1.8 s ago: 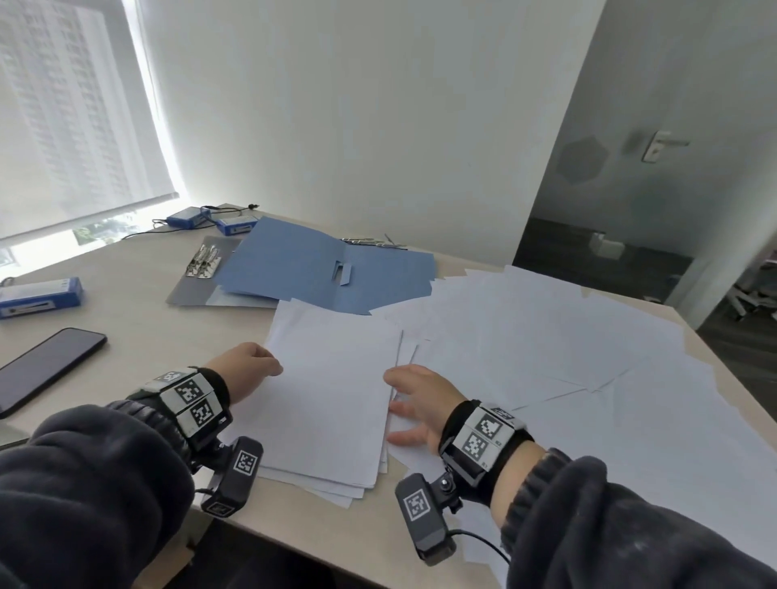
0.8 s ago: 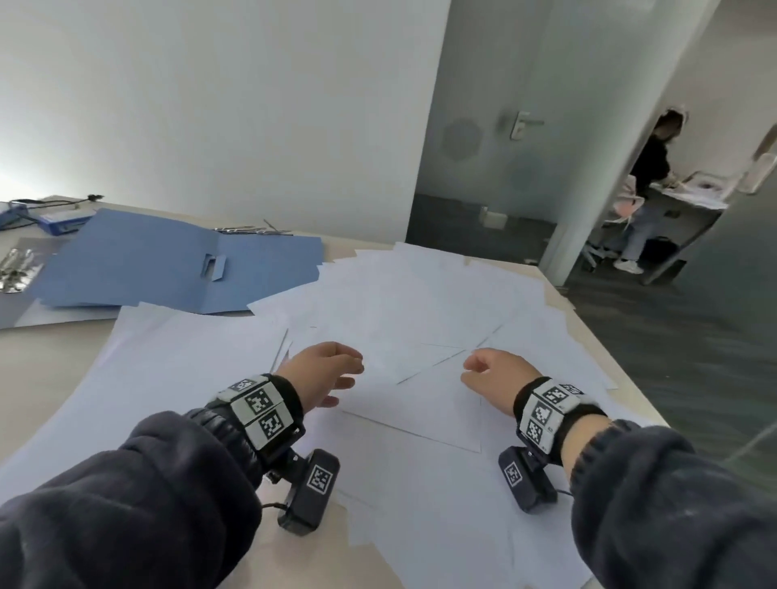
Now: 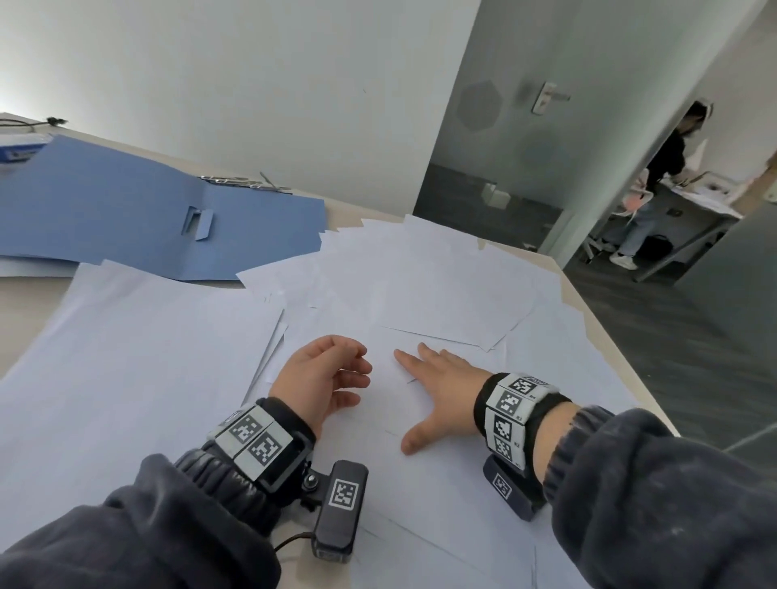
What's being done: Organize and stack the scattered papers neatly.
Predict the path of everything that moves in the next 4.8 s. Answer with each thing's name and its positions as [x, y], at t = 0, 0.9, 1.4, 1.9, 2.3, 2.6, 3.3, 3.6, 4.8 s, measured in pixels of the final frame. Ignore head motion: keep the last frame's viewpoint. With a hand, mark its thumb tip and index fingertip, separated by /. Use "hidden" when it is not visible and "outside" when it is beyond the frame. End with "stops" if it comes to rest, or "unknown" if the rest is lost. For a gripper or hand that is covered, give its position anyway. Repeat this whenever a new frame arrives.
bunch of white paper sheets: [395, 334] [395, 334] [374, 337] [381, 356] [373, 360] [371, 356] [375, 354] [368, 338] [364, 347]
left hand: [353, 350]/[363, 354] [318, 334]/[328, 331] [303, 324]/[304, 311] [343, 318]/[353, 327] [329, 356]/[339, 337] [329, 356]/[338, 337] [334, 362]/[344, 346] [340, 328]/[351, 331] [333, 371]/[343, 340]
right hand: [401, 450]/[399, 347] [393, 431]/[381, 355] [413, 378]/[395, 352] [382, 352]/[388, 365] [398, 383]/[388, 320] [404, 361]/[383, 320] [443, 336]/[430, 333] [432, 373]/[394, 347] [471, 311]/[464, 311]

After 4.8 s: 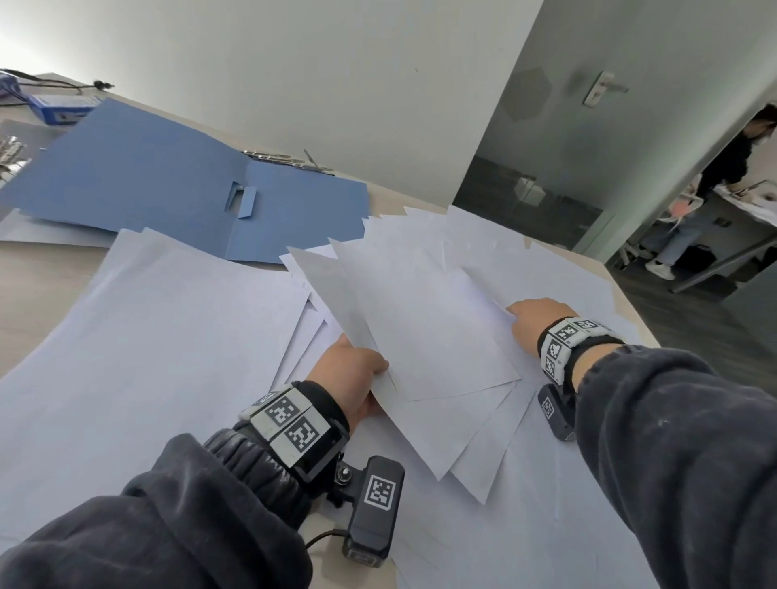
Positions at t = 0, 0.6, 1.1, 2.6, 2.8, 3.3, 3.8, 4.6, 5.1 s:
bunch of white paper sheets: [407, 346] [463, 374] [635, 477] [234, 386] [148, 383] outside stops
bunch of white paper sheets: hidden hidden hidden hidden hidden hidden [537, 485] [546, 502] [546, 479]
left hand: [378, 371]/[389, 338] [387, 374]/[392, 346] [431, 410]/[435, 370] [120, 338]/[142, 314] [35, 345]/[52, 321] [359, 399]/[358, 365] outside/[516, 467] outside/[541, 522] [464, 541]/[542, 502]
right hand: [522, 317]/[512, 316] [526, 434]/[470, 387] [589, 372]/[567, 371] [483, 403]/[473, 383] [477, 410]/[467, 392] [534, 431]/[520, 425] [652, 544]/[648, 469] [658, 572]/[612, 498] [664, 510]/[637, 502]

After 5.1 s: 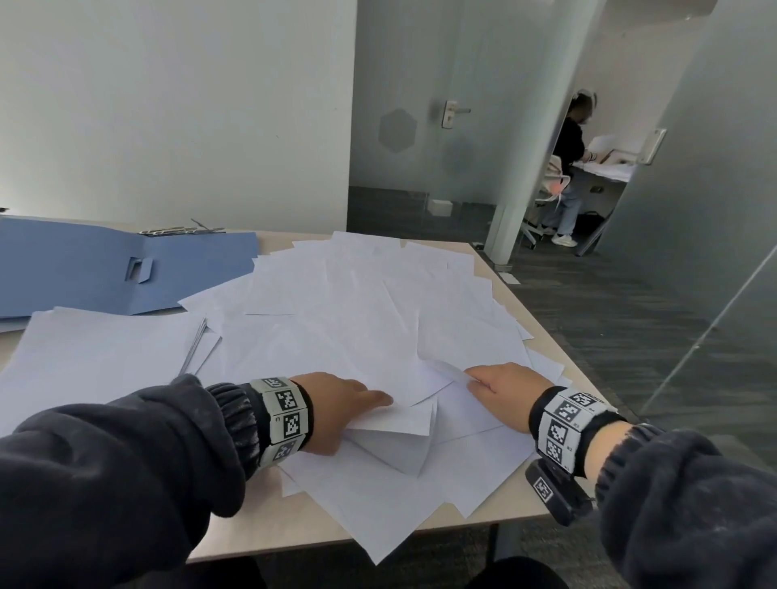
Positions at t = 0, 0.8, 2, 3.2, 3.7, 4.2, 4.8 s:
bunch of white paper sheets: [382, 383] [358, 339] [317, 371] [307, 385] [317, 390] [313, 391] [291, 399]
left hand: [330, 438]/[387, 400] [321, 358]/[333, 343] [238, 396]/[245, 389] [264, 380]/[265, 383] [260, 391]/[262, 389] stops
right hand: [472, 381]/[466, 386] [415, 379]/[409, 380] [426, 346]/[446, 326] [395, 388]/[375, 363] [403, 382]/[410, 364] [379, 385]/[413, 371] [317, 387]/[324, 364]

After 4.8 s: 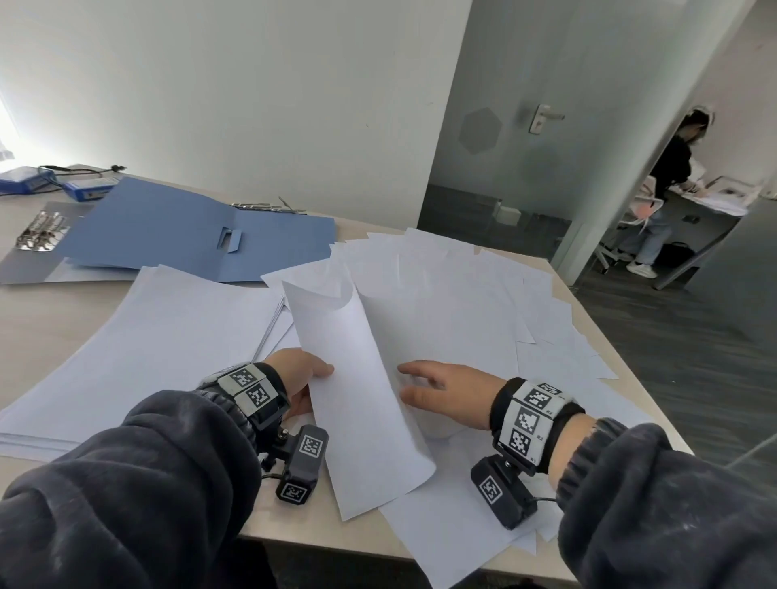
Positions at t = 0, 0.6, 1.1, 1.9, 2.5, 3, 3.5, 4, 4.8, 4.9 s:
bunch of white paper sheets: [358, 395] [373, 398] [386, 394] [380, 379] [383, 390] [366, 380] [358, 332] [403, 279] [388, 294] [378, 289]
left hand: [327, 377]/[330, 377] [327, 376]/[331, 375] [324, 346]/[331, 364] [324, 386]/[327, 374] [331, 380]/[327, 379] [313, 378]/[309, 363] [299, 340]/[305, 325] [351, 285]/[347, 262] [309, 334]/[329, 313] [291, 328]/[310, 307]
right hand: [395, 392]/[396, 366] [426, 352]/[428, 376] [483, 291]/[472, 284] [497, 362]/[510, 354] [440, 386]/[436, 352] [450, 376]/[460, 351] [441, 305]/[445, 313] [453, 290]/[451, 285] [417, 313]/[415, 307] [405, 305]/[402, 303]

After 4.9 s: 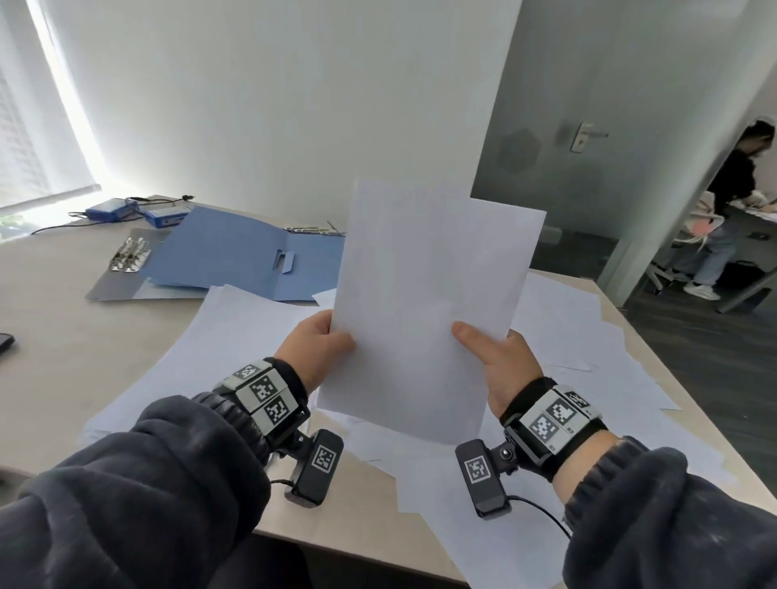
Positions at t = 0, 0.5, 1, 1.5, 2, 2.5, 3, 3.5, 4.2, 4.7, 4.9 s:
bunch of white paper sheets: [427, 311] [251, 360] [233, 353] stops
bunch of white paper sheets: hidden hidden hidden hidden [461, 325] [461, 325] [448, 319] [462, 313] [421, 344] stops
left hand: [347, 346]/[363, 327] [160, 366]/[175, 350] [216, 342]/[221, 315] [408, 353]/[415, 342] [396, 346]/[404, 345] [403, 346]/[410, 350] [403, 347]/[410, 351] [390, 321]/[399, 333] [386, 316]/[380, 319] [385, 328]/[376, 321] [386, 334]/[379, 325]
right hand: [454, 327]/[450, 324] [355, 345]/[349, 344] [375, 353]/[367, 359] [503, 374]/[500, 382] [474, 350]/[481, 345] [434, 362]/[447, 326] [485, 349]/[471, 322] [490, 340]/[482, 348] [488, 354]/[508, 343] [468, 370]/[479, 339] [480, 366]/[491, 340]

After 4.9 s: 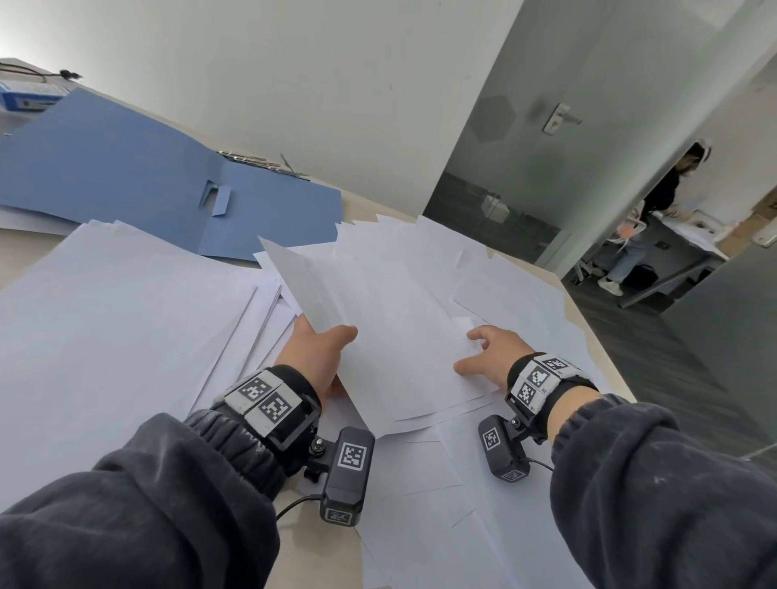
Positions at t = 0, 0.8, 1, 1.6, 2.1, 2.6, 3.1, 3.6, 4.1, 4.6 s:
bunch of white paper sheets: [382, 334] [376, 332] [372, 330] [374, 334] [359, 321] [347, 339] [390, 405] [410, 419] [482, 381] [688, 409]
left hand: [356, 328]/[345, 309] [344, 344]/[339, 313] [347, 353]/[340, 316] [347, 354]/[349, 317] [337, 366]/[337, 329] [321, 386]/[314, 358] [349, 424]/[354, 413] [374, 455]/[390, 417] [481, 418]/[472, 402] [432, 422]/[413, 373]
right hand: [456, 368]/[467, 336] [427, 360]/[446, 335] [429, 361]/[444, 336] [473, 347]/[472, 333] [515, 549]/[510, 462] [578, 547]/[543, 511] [574, 501]/[523, 472] [501, 554]/[472, 483] [570, 475]/[557, 460] [701, 486]/[686, 475]

